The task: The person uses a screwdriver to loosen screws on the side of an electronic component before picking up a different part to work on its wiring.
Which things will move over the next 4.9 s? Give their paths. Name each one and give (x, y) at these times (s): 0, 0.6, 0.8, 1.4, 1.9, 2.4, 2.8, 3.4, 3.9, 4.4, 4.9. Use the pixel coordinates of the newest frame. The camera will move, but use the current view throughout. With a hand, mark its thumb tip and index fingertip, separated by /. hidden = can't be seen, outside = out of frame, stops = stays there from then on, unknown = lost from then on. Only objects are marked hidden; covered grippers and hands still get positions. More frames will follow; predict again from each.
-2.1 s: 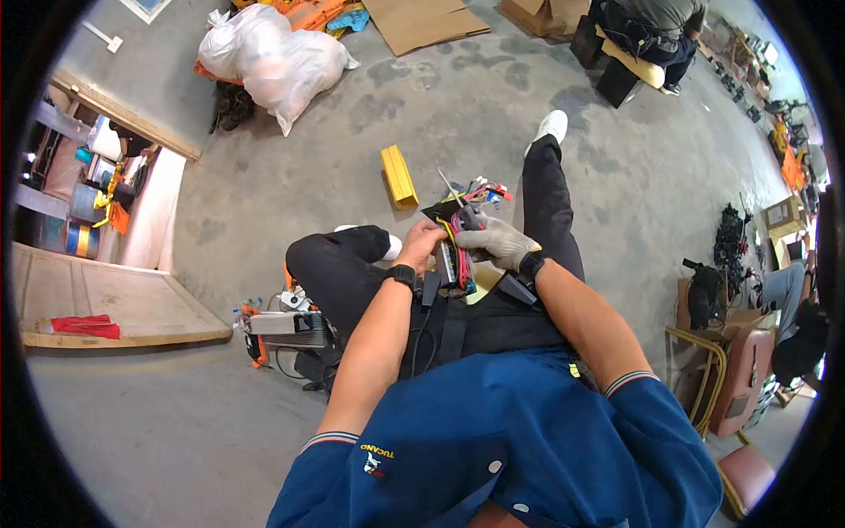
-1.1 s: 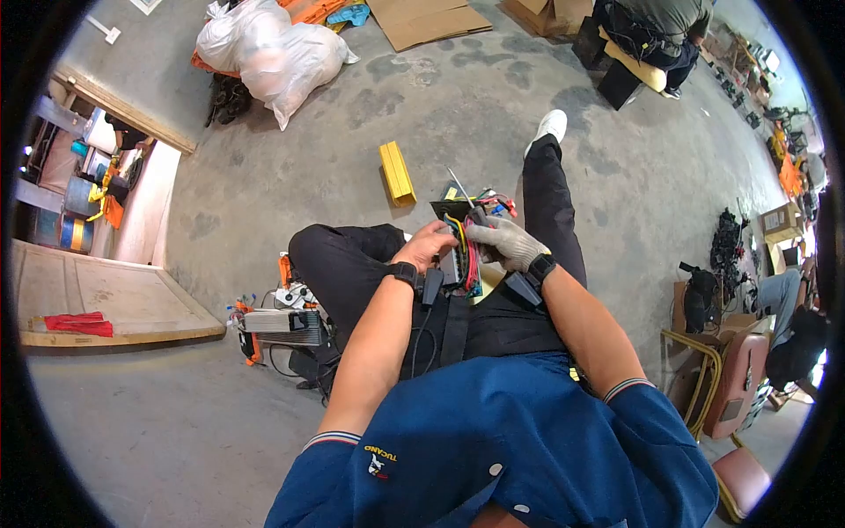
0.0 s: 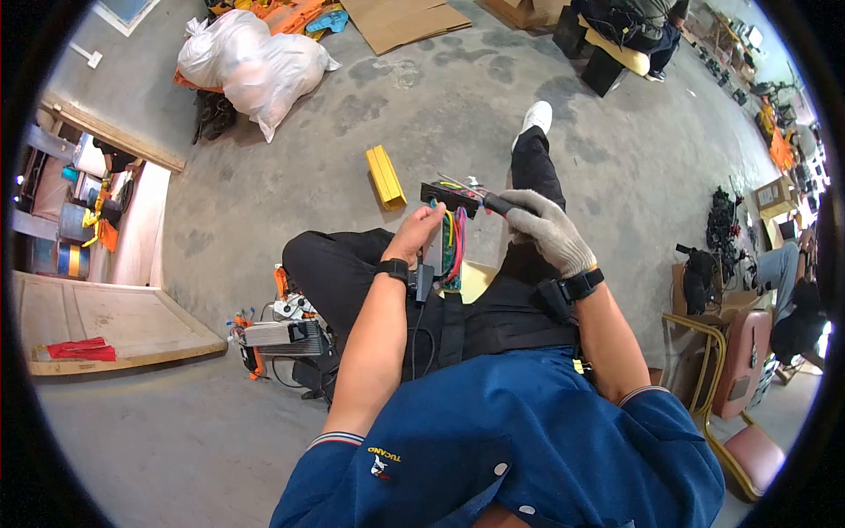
screwdriver with black and red handle: (491, 202) (496, 215) (493, 217) (485, 219) stops
right hand: (513, 214)/(502, 203) (527, 207)/(522, 206) (518, 218)/(516, 207) (508, 221)/(509, 205) (506, 214)/(515, 213) (514, 204)/(520, 212) (511, 210)/(515, 201) (506, 193)/(508, 188) (509, 196)/(508, 197) (513, 196)/(511, 200) (514, 220)/(510, 207)

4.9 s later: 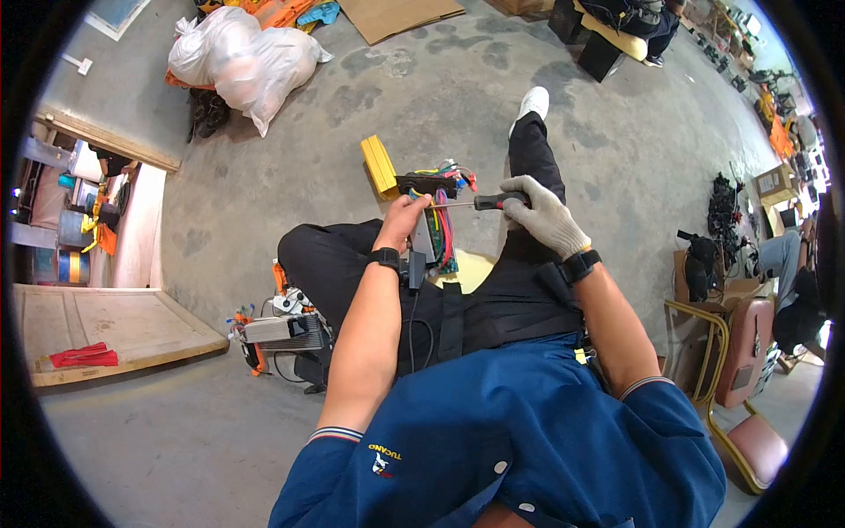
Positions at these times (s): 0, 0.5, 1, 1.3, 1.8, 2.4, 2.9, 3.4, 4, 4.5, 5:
right hand: (510, 207)/(506, 193) (504, 215)/(502, 187) (511, 199)/(512, 191) (511, 190)/(509, 184) stops

